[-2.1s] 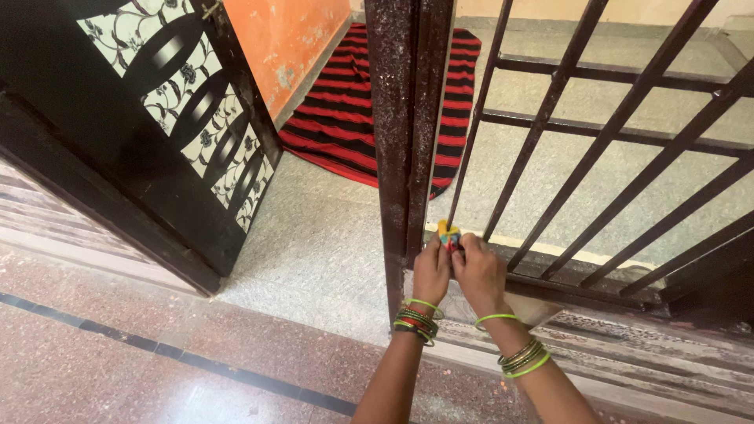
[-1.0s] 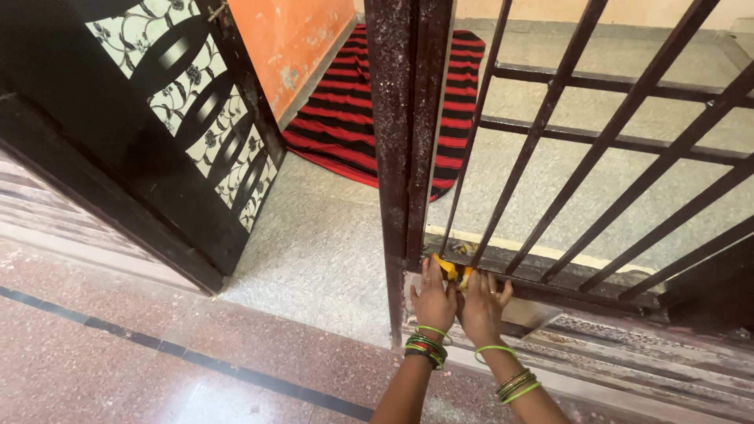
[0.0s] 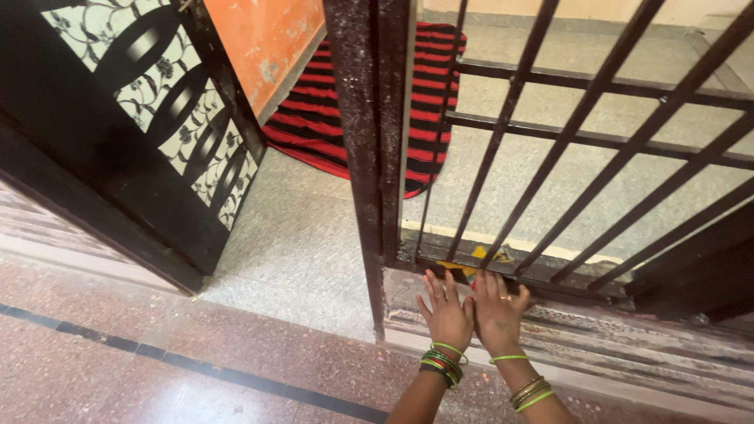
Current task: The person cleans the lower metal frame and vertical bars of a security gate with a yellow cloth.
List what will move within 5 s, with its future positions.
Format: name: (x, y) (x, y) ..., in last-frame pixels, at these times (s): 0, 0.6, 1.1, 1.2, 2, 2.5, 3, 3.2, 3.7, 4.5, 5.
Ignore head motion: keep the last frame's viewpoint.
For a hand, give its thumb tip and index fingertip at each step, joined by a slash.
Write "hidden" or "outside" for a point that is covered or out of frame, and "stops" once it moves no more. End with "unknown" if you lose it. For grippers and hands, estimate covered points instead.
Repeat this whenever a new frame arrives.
yellow patterned cloth: (471, 271) (538, 296) (502, 270) (490, 289) (504, 285) (548, 299) (518, 297) (486, 284) (571, 317) (679, 260) (736, 228)
left hand: (469, 299)/(444, 272) (458, 287)/(452, 265) (465, 288)/(453, 264) (467, 292)/(457, 267) (457, 279)/(460, 269) (455, 279)/(459, 269) (458, 279)/(455, 275) (456, 279)/(454, 277) stops
right hand: (472, 299)/(481, 272) (544, 311)/(555, 291) (471, 293)/(480, 270) (482, 299)/(489, 280) (515, 306)/(505, 283) (546, 308)/(554, 299) (521, 308)/(515, 287) (491, 290)/(487, 282) (592, 317)/(592, 309) (702, 255)/(698, 259) outside

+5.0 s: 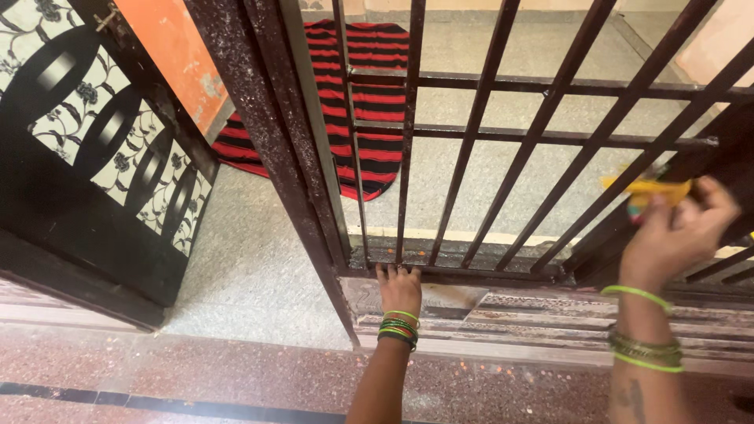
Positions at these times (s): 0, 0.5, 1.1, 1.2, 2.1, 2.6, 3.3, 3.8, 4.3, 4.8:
yellow patterned cloth: (648, 192) (557, 268) (593, 215) (616, 186) (539, 265) (657, 183) (577, 262) (751, 147) (607, 243) (622, 273)
left hand: (413, 275)/(413, 272) (410, 275)/(411, 270) (411, 273)/(410, 270) (411, 274)/(410, 269) (413, 273)/(415, 264) (413, 273)/(412, 266) (449, 275)/(442, 262) (485, 284)/(461, 263) (487, 275)/(461, 261) (476, 270)/(463, 264)
right hand: (664, 197)/(689, 185) (567, 270)/(569, 265) (602, 218)/(601, 205) (626, 184)/(630, 170) (536, 270)/(547, 266) (652, 184)/(667, 185) (577, 268)/(580, 256) outside (621, 265)/(605, 244) (640, 275)/(622, 266)

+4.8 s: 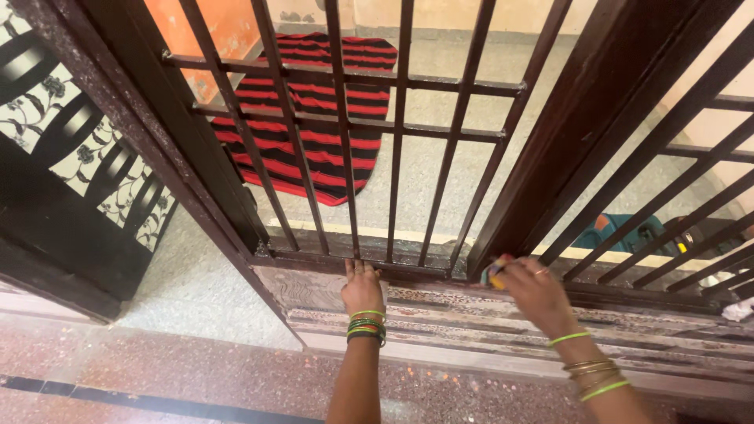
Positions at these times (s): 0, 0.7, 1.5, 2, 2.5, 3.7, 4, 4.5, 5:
yellow patterned cloth: (496, 277) (563, 198) (527, 254) (588, 178) (506, 278) (482, 273) (501, 215) (486, 199) (459, 273)
left hand: (377, 269)/(366, 264) (378, 269)/(366, 265) (373, 269)/(361, 260) (370, 271)/(358, 263) (371, 271)/(359, 263) (376, 271)/(362, 262) (374, 270)/(361, 262) (374, 269)/(360, 261) (441, 294)/(441, 286)
right hand: (511, 279)/(495, 270) (567, 197)/(570, 199) (524, 250)/(532, 239) (584, 181)/(597, 147) (506, 276)/(508, 271) (503, 294)/(486, 280) (502, 226)/(491, 219) (489, 227)/(475, 217) (473, 298)/(471, 294)

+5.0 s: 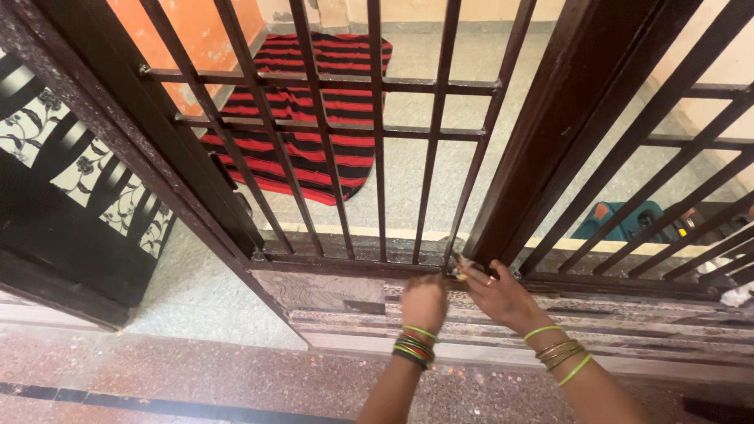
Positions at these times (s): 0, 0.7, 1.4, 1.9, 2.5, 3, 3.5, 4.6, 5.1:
yellow patterned cloth: (461, 266) (545, 175) (492, 283) (537, 256) (616, 161) (521, 261) (617, 171) (590, 155) (519, 254)
left hand: (444, 288)/(444, 280) (494, 221)/(475, 176) (496, 225)/(474, 178) (500, 223)/(477, 183) (534, 226)/(465, 189) (523, 223)/(471, 182) (527, 227)/(481, 187) stops
right hand: (476, 291)/(474, 287) (558, 181)/(577, 144) (504, 287)/(502, 273) (543, 255)/(551, 251) (594, 181)/(591, 168) (521, 283)/(509, 281) (624, 169)/(626, 166) (601, 160)/(603, 151) (525, 264)/(524, 256)

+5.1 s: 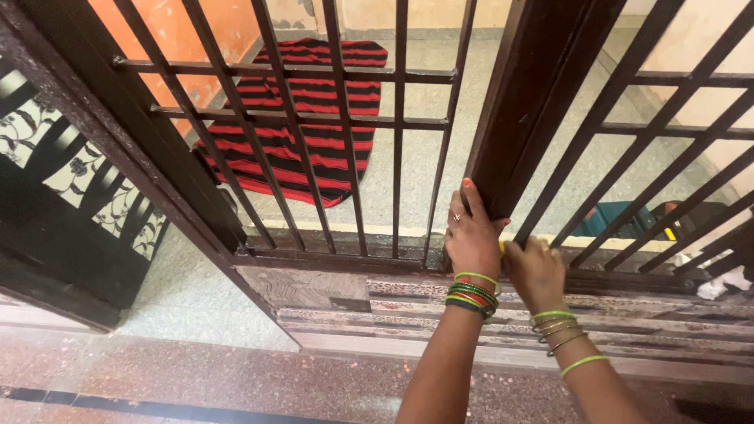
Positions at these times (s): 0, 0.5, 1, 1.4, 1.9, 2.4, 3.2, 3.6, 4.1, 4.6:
yellow patterned cloth: (503, 247) (535, 268) (622, 149) (542, 245) (578, 247) (657, 156) (590, 220) (639, 167) (548, 257) (557, 221)
left hand: (508, 221)/(463, 180) (507, 221)/(460, 181) (504, 221)/(458, 182) (505, 221)/(455, 182) (501, 219)/(452, 180) (500, 220)/(451, 183) (500, 222)/(449, 184) stops
right hand: (509, 257)/(508, 249) (544, 272)/(550, 262) (627, 150)/(647, 153) (543, 248)/(547, 243) (584, 247)/(591, 251) (669, 168)/(680, 176) (596, 222)/(601, 224) (658, 176)/(658, 174) (553, 264)/(555, 265) (569, 226)/(560, 221)

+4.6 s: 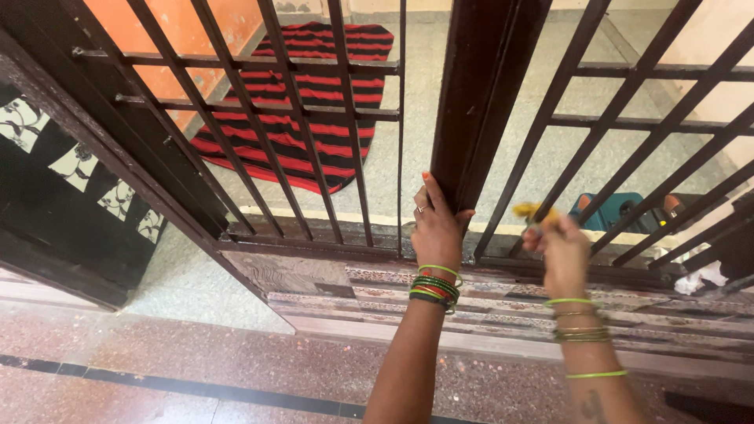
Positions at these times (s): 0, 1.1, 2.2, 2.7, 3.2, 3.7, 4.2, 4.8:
yellow patterned cloth: (536, 213) (507, 248) (528, 250) (566, 244) (667, 157) (566, 255) (616, 235) (627, 218)
right hand: (547, 218)/(540, 213) (514, 271)/(508, 256) (536, 263)/(530, 252) (581, 246)/(578, 241) (677, 175)/(669, 165) (569, 270)/(569, 258) (615, 235)/(618, 223) (616, 218)/(616, 220)

